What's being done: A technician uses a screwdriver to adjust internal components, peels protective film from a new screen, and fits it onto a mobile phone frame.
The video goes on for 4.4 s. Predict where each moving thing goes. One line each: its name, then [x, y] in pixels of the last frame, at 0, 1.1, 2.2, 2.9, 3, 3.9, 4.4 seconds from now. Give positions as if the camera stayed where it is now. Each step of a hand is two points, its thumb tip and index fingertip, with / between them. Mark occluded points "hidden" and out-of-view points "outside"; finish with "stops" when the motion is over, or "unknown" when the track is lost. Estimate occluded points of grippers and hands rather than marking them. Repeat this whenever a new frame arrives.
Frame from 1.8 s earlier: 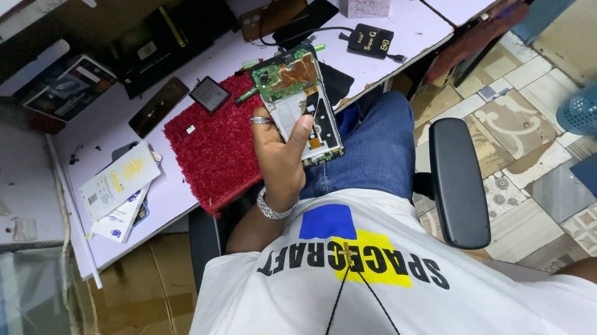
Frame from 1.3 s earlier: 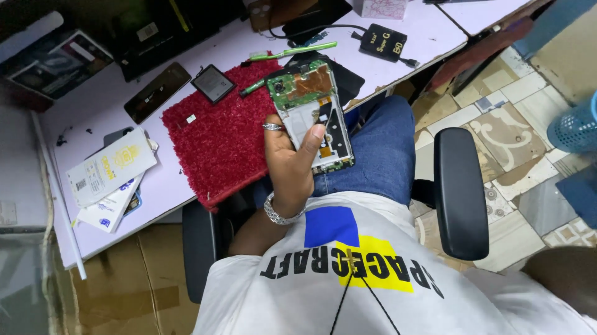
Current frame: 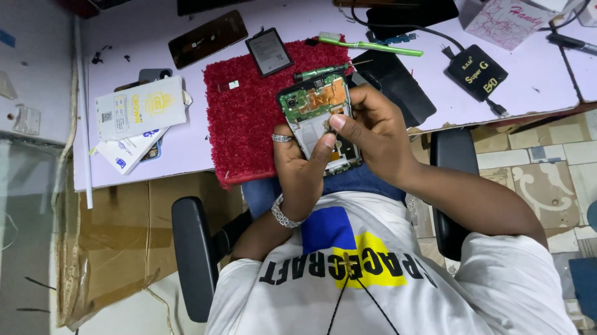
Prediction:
opened smartphone with exposed circuit board: [321, 126] [325, 127] [327, 126] [240, 142] [222, 145] [225, 134] [248, 134]
flat phone battery with white label: [269, 52] [269, 52] [269, 52] [269, 52] [269, 52] [259, 146] [258, 145]
left hand: [330, 137]/[309, 124] [336, 139]/[316, 128] [340, 139]/[320, 127] [191, 158]/[230, 108] [180, 165]/[209, 115] [185, 157]/[221, 99] [209, 158]/[249, 100]
right hand: [334, 116]/[331, 106] [338, 116]/[333, 114] [341, 106]/[337, 114] [304, 83]/[307, 71] [279, 75]/[293, 58] [266, 176]/[249, 146] [268, 174]/[254, 145]

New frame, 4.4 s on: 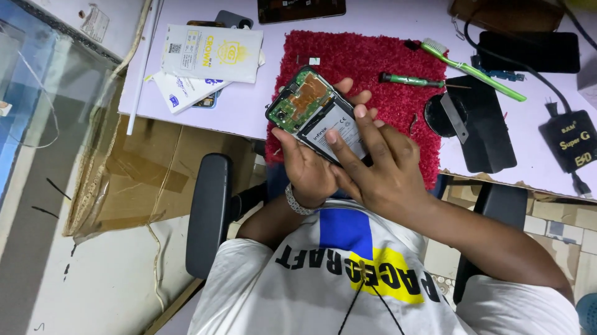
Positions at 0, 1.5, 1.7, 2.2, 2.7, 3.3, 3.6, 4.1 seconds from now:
opened smartphone with exposed circuit board: [319, 119] [322, 118] [323, 113] [331, 109] [338, 104] [333, 106] [333, 109] [327, 107]
flat phone battery with white label: [334, 136] [335, 130] [335, 125] [343, 124] [349, 120] [345, 122] [346, 125] [339, 124]
left hand: [276, 131]/[330, 84] [329, 130]/[331, 88] [314, 117]/[313, 73] [327, 116]/[318, 69] [334, 121]/[318, 76] [320, 122]/[310, 93] [323, 124]/[313, 100] [281, 120]/[356, 76]
right hand: [331, 168]/[333, 136] [331, 194]/[338, 137] [390, 146]/[393, 115] [365, 147]/[366, 125] [365, 148]/[372, 118] [357, 147]/[368, 118] [358, 149]/[365, 122] [353, 160]/[379, 119]

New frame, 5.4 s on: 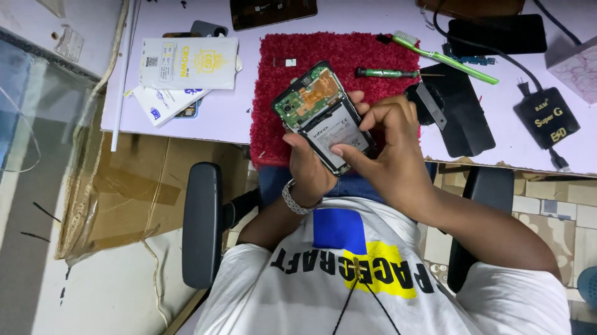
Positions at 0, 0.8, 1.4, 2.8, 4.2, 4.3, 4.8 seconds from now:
opened smartphone with exposed circuit board: [325, 117] [305, 106] [312, 106] [319, 98] [315, 105] stops
flat phone battery with white label: [337, 136] [323, 114] [347, 106] [354, 115] [310, 154] [300, 169] [300, 169]
left hand: [287, 139]/[346, 97] [288, 124]/[311, 82] [294, 100]/[267, 62] [343, 119]/[339, 107] [296, 74]/[285, 78] [311, 77]/[288, 79] [304, 79]/[289, 78]
right hand: [335, 148]/[367, 127] [333, 147]/[340, 96] [356, 117]/[361, 96] [360, 121]/[361, 113] [329, 159]/[317, 149] [313, 166]/[307, 158] [311, 170]/[307, 162]

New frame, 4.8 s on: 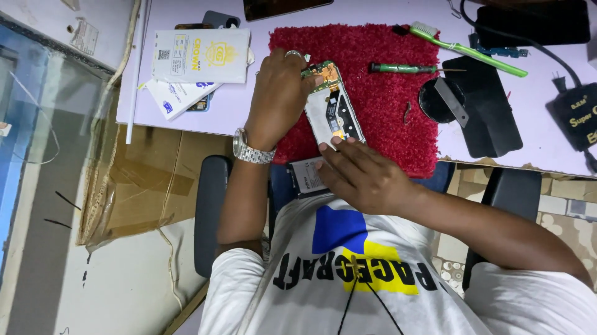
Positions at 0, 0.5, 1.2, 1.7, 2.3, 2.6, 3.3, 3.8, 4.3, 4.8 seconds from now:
opened smartphone with exposed circuit board: [332, 107] [320, 108] [327, 126] [332, 129] [334, 129] [340, 126] [343, 136] [353, 139] [356, 139] [353, 130]
flat phone battery with white label: [311, 176] [311, 176] [352, 144] [349, 136] [347, 137] [358, 137] [363, 150] [372, 153] [374, 153] [369, 152]
left hand: [320, 78]/[305, 76] [301, 77]/[292, 80] [273, 106]/[301, 79] [276, 118]/[306, 85] [281, 118]/[315, 86] [334, 159]/[342, 77] [340, 148]/[356, 97] [357, 151]/[370, 100] [359, 154]/[373, 103] [352, 144]/[370, 92]
right hand: [325, 175]/[321, 167] [328, 171]/[326, 162] [343, 171]/[341, 148] [341, 172]/[337, 139] [331, 178]/[329, 139] [339, 166]/[348, 135] [368, 168]/[352, 141] [375, 166]/[361, 141] [374, 152]/[361, 138] [373, 138]/[364, 125]

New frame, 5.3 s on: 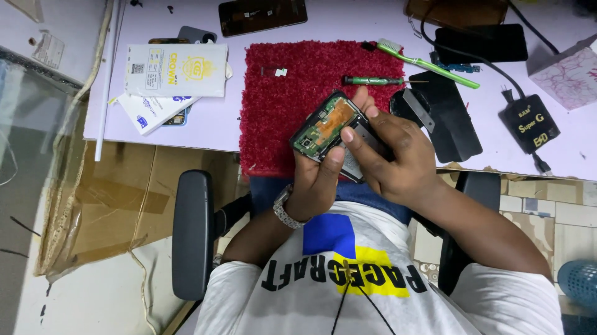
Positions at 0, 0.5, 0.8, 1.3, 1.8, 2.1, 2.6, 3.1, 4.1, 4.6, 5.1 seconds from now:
opened smartphone with exposed circuit board: [340, 136] [340, 137] [340, 141] [344, 135] [318, 116] [330, 126] [322, 139] [335, 139] [340, 141] stops
flat phone battery with white label: [357, 152] [358, 152] [358, 155] [361, 150] [335, 130] [341, 133] hidden hidden hidden hidden hidden
left hand: [344, 148]/[352, 99] [345, 153]/[352, 103] [349, 156]/[356, 105] [346, 155]/[336, 124] [311, 124]/[308, 78] [285, 142]/[310, 87] [315, 137]/[307, 115] [342, 129]/[329, 108] [345, 127]/[337, 102] stops
right hand: [358, 146]/[348, 134] [360, 151]/[349, 139] [373, 144]/[351, 141] [368, 140]/[353, 133] [322, 181]/[329, 124] [347, 171]/[340, 123] [338, 173]/[327, 140] [367, 143]/[364, 142] [364, 152]/[362, 147] stops

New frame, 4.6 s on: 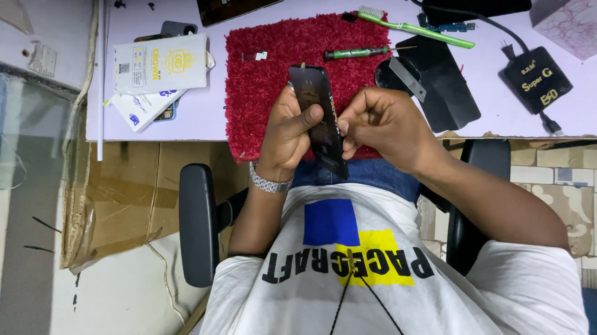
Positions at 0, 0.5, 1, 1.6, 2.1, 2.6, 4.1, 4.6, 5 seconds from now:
opened smartphone with exposed circuit board: [319, 121] [320, 121] [319, 121] [319, 119] [318, 118] [318, 119] [318, 117] [294, 100] [299, 91]
left hand: [323, 105]/[314, 83] [324, 106]/[316, 82] [323, 107]/[315, 82] [326, 108]/[316, 78] [321, 105]/[317, 80] [320, 105]/[315, 80] [319, 105]/[314, 81] [296, 93]/[278, 73] [249, 97]/[330, 69]
right hand: [340, 130]/[338, 124] [341, 129]/[339, 125] [341, 131]/[339, 126] [340, 125]/[339, 121] [338, 121]/[344, 119] [338, 118]/[345, 120] [339, 115]/[346, 118] [324, 136]/[326, 128] [323, 128]/[315, 113]

